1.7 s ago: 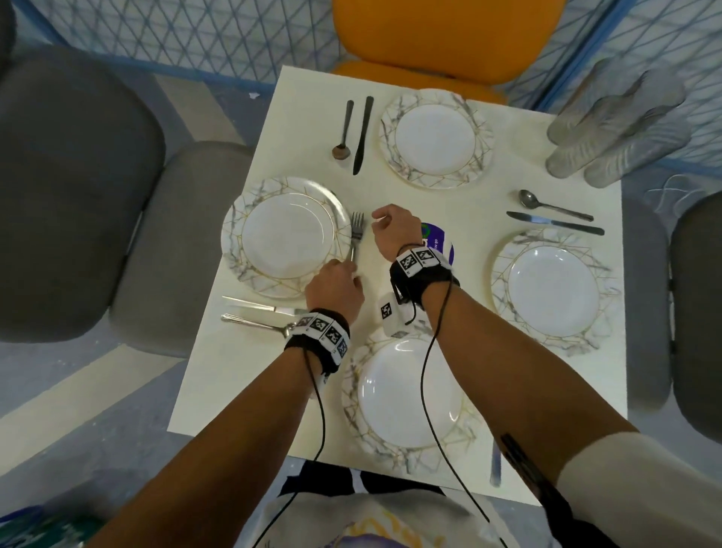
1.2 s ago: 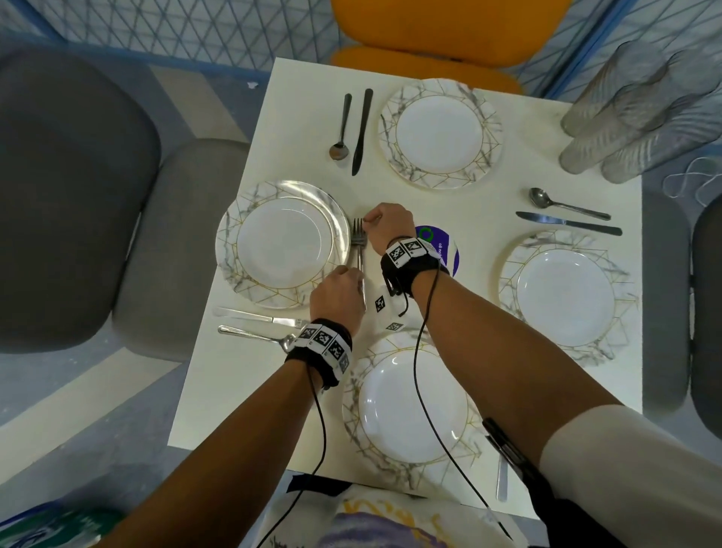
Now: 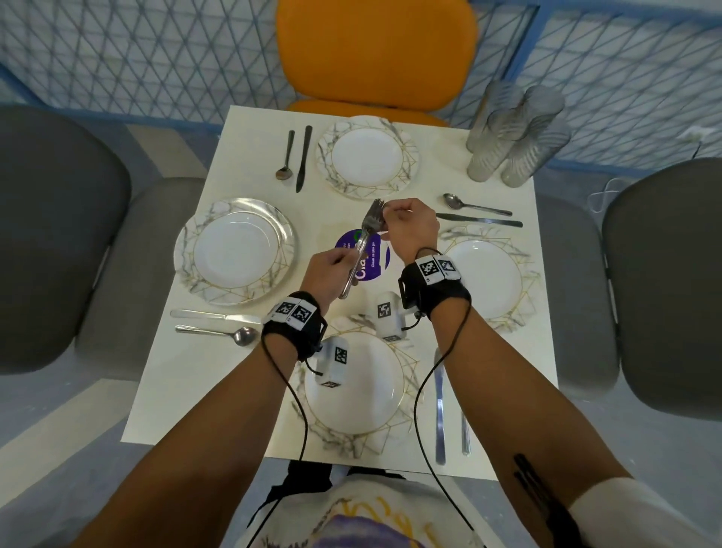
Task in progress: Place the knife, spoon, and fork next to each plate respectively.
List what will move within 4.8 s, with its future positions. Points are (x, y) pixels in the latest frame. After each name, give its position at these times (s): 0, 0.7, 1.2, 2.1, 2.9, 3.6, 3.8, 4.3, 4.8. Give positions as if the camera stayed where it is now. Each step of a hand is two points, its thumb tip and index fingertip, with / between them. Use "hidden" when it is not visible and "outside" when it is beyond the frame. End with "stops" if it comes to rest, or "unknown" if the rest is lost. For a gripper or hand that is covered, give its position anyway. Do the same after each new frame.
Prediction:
silver fork: hidden (299, 306) (276, 365) (277, 379) stops
silver fork: hidden hidden hidden hidden (269, 262) (237, 174) (245, 181) (252, 192) (253, 191)
silver fork: (362, 246) (271, 304) (259, 371) (254, 374) (236, 265) (188, 148) (203, 154) (216, 164) (214, 163)
left hand: (353, 252)/(363, 261) (288, 339)/(283, 333) (265, 397)/(265, 401) (274, 400)/(257, 404) (250, 292)/(253, 297) (203, 170)/(201, 169) (214, 178)/(212, 179) (222, 187)/(219, 186) (221, 186)/(217, 187)
right hand: (384, 208)/(385, 209) (329, 270)/(321, 262) (296, 315)/(289, 318) (294, 333)/(291, 329) (290, 225)/(288, 225) (272, 182)/(269, 177) (279, 180)/(278, 181) (286, 191)/(291, 192) (284, 188)/(293, 192)

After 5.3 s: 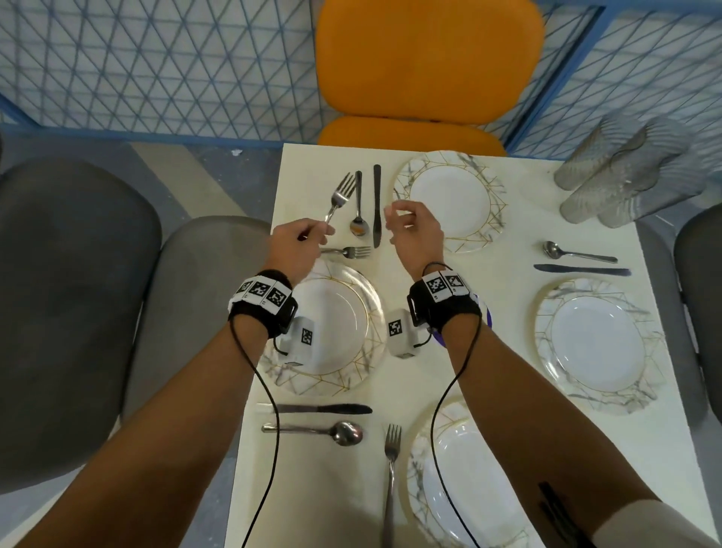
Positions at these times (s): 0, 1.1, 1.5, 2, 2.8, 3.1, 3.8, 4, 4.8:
silver fork: hidden (500, 224) (518, 239) (504, 200) (491, 209) (491, 206) (499, 203) (499, 197) (499, 197)
silver fork: (336, 203) (493, 199) (582, 165) (473, 216) (463, 217) (459, 219) (472, 235) (506, 239) (584, 353)
left hand: (320, 226)/(332, 233) (540, 225)/(515, 228) (603, 193)/(583, 206) (474, 238)/(485, 247) (465, 242)/(478, 247) (460, 243)/(473, 247) (479, 247)/(490, 247) (519, 249)/(523, 249) (563, 339)/(553, 334)
right hand: (388, 207)/(394, 207) (612, 262)/(613, 240) (585, 267)/(584, 269) (542, 214)/(539, 221) (525, 222)/(536, 218) (529, 223)/(518, 205) (537, 213)/(530, 201) (541, 231)/(533, 229) (633, 386)/(625, 385)

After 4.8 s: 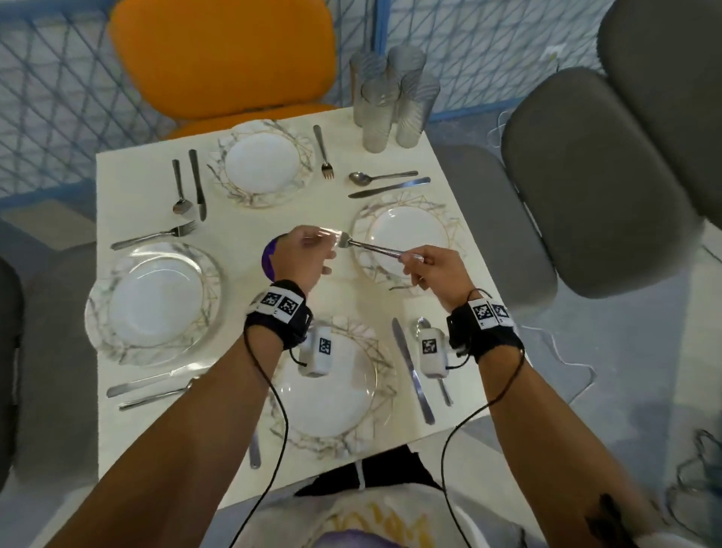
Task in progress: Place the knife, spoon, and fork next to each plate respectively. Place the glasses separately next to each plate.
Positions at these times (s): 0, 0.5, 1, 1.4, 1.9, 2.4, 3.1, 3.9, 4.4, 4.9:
silver fork: (367, 246) (428, 302) (434, 300) stops
ribbed clear glass: (378, 114) (378, 114) (378, 114) (378, 114) (378, 114) (378, 114) (378, 114) (382, 108) (380, 100) (296, 173)
ribbed clear glass: (415, 110) (415, 110) (415, 110) (415, 110) (415, 110) (415, 110) (415, 110) (414, 107) (418, 101) (356, 173)
left hand: (333, 237)/(327, 236) (391, 311)/(388, 310) (391, 302)/(394, 305) (398, 302)/(396, 305) (400, 302)/(395, 304) (392, 295)/(391, 300) (363, 221)/(367, 225) (402, 110)/(358, 77) (403, 97)/(359, 83) (312, 171)/(265, 149)
right hand: (404, 258)/(403, 261) (463, 295)/(470, 292) (464, 290)/(470, 289) (464, 289)/(472, 289) (462, 288)/(470, 288) (470, 289)/(473, 287) (448, 219)/(435, 215) (407, 110)/(438, 71) (410, 104)/(436, 77) (350, 186)/(376, 143)

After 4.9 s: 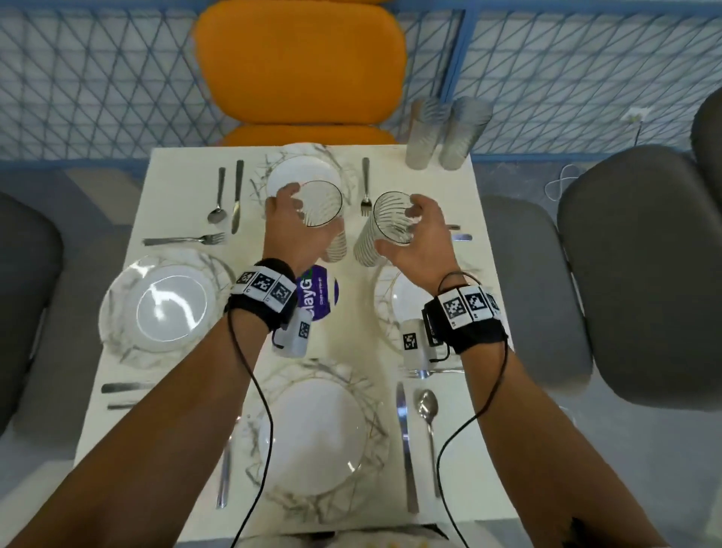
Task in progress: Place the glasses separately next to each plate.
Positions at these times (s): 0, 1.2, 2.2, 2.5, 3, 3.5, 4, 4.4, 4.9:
ribbed clear glass: (324, 217) (264, 315) (261, 331) stops
ribbed clear glass: (387, 226) (352, 324) (359, 322) stops
ribbed clear glass: (424, 133) (424, 133) (424, 133) (424, 133) (425, 128) (426, 129) (376, 141) (290, 183) (255, 230)
ribbed clear glass: (464, 133) (464, 133) (464, 133) (464, 133) (458, 128) (462, 133) (435, 140) (361, 193) (342, 226)
left hand: (340, 219)/(298, 187) (263, 349)/(236, 295) (360, 175)/(368, 172) (420, 117)/(421, 119) (447, 128)/(422, 89) (448, 127)/(420, 93) (397, 135)/(364, 100) (298, 185)/(266, 145) (260, 242)/(230, 201)
right hand: (376, 243)/(414, 201) (344, 352)/(368, 292) (425, 209)/(430, 186) (468, 149)/(469, 131) (450, 131)/(470, 83) (454, 137)/(477, 99) (427, 145)/(459, 101) (355, 206)/(374, 156) (328, 240)/(346, 193)

